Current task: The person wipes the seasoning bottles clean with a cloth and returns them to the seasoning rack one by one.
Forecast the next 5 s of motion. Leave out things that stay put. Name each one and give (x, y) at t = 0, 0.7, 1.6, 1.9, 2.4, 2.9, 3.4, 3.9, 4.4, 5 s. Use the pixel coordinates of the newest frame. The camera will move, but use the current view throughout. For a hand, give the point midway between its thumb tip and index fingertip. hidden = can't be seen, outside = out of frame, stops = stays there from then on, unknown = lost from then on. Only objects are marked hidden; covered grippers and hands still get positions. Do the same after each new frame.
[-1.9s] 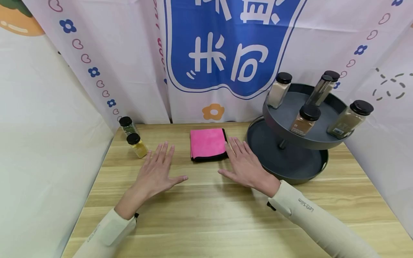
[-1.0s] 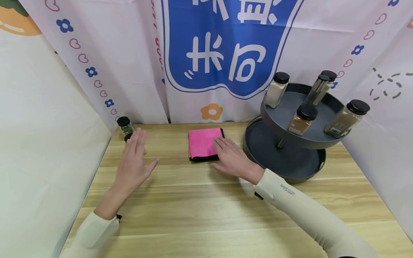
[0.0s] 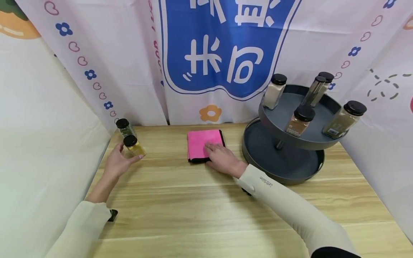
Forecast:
yellow seasoning bottle with black cap: (134, 147) (134, 147) (144, 152) (158, 158) (179, 175) (189, 190) (194, 199) (195, 204) stops
pink cloth with black trim: (205, 145) (205, 145) (206, 143) (207, 142) (208, 142) (208, 142) (211, 141) (217, 143) (222, 149) (226, 160)
left hand: (129, 148) (134, 148) (144, 154) (158, 162) (177, 180) (188, 195) (194, 204) (195, 208) (195, 206) (195, 210)
right hand: (199, 155) (202, 154) (203, 149) (205, 148) (205, 147) (207, 144) (211, 142) (218, 143) (222, 147) (228, 160)

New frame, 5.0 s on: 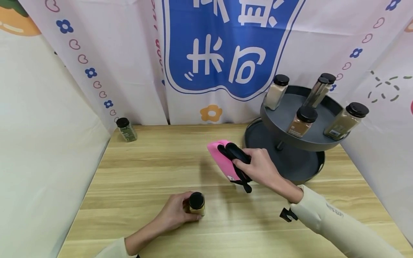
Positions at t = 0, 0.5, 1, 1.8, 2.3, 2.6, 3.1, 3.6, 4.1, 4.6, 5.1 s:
yellow seasoning bottle with black cap: (197, 204) (195, 197) (195, 185) (198, 181) (198, 177) (198, 175) (199, 173) (200, 175) stops
pink cloth with black trim: (228, 161) (229, 165) (227, 166) (218, 170) (217, 171) (218, 167) stops
left hand: (196, 210) (194, 206) (187, 196) (187, 191) (185, 184) (185, 183) (186, 182) stops
right hand: (229, 161) (230, 165) (228, 166) (215, 174) (213, 177) (214, 175) (216, 173) (217, 175) stops

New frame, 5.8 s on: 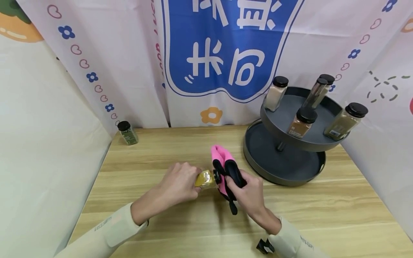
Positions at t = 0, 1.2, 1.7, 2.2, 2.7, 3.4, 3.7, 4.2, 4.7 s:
left hand: (192, 184) (191, 184) (189, 185) (190, 185) (195, 186) (198, 185) (199, 188) (200, 189) (200, 191)
right hand: (223, 179) (223, 180) (222, 182) (221, 181) (224, 177) (229, 172) stops

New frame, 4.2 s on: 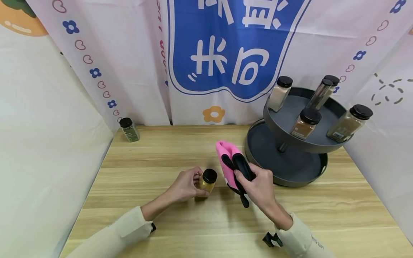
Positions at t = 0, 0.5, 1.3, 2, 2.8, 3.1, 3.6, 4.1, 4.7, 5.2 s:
yellow seasoning bottle with black cap: (208, 181) (206, 184) (202, 185) (202, 184) (208, 175) (209, 176) (209, 173) stops
pink cloth with black trim: (233, 167) (234, 167) (233, 168) (232, 170) (226, 171) (225, 168) (226, 166) (228, 165) (227, 167) (227, 169)
left hand: (201, 188) (201, 190) (201, 186) (200, 188) (207, 181) (207, 181) (207, 178) stops
right hand: (231, 172) (231, 172) (230, 174) (230, 176) (222, 176) (222, 178) (223, 179) (224, 178) stops

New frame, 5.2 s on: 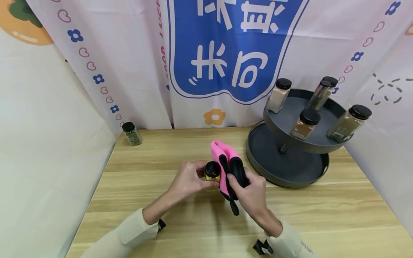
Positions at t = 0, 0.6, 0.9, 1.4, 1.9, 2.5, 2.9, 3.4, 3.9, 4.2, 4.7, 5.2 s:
yellow seasoning bottle with black cap: (212, 173) (214, 172) (213, 173) (213, 174) (214, 173) (215, 173) (214, 172) (212, 170) (209, 175) (208, 179) (207, 184) (207, 186)
left hand: (211, 179) (212, 178) (212, 178) (211, 179) (212, 178) (213, 176) (212, 177) (211, 175) (208, 180) (207, 184) (206, 188) (206, 191)
right hand: (223, 177) (223, 178) (226, 177) (227, 177) (228, 177) (227, 178) (229, 178) (225, 179) (231, 176) stops

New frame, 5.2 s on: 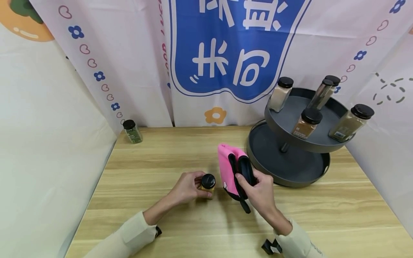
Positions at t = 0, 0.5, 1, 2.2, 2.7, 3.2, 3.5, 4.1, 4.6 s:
pink cloth with black trim: (235, 171) (235, 172) (234, 172) (234, 173) (230, 173) (228, 172) (228, 180) (230, 175) (229, 173)
left hand: (207, 189) (206, 190) (203, 188) (209, 186) (211, 184) (210, 185) (211, 183) stops
right hand: (231, 175) (231, 176) (231, 177) (231, 178) (227, 179) (225, 181) (222, 181) (226, 179) (226, 178)

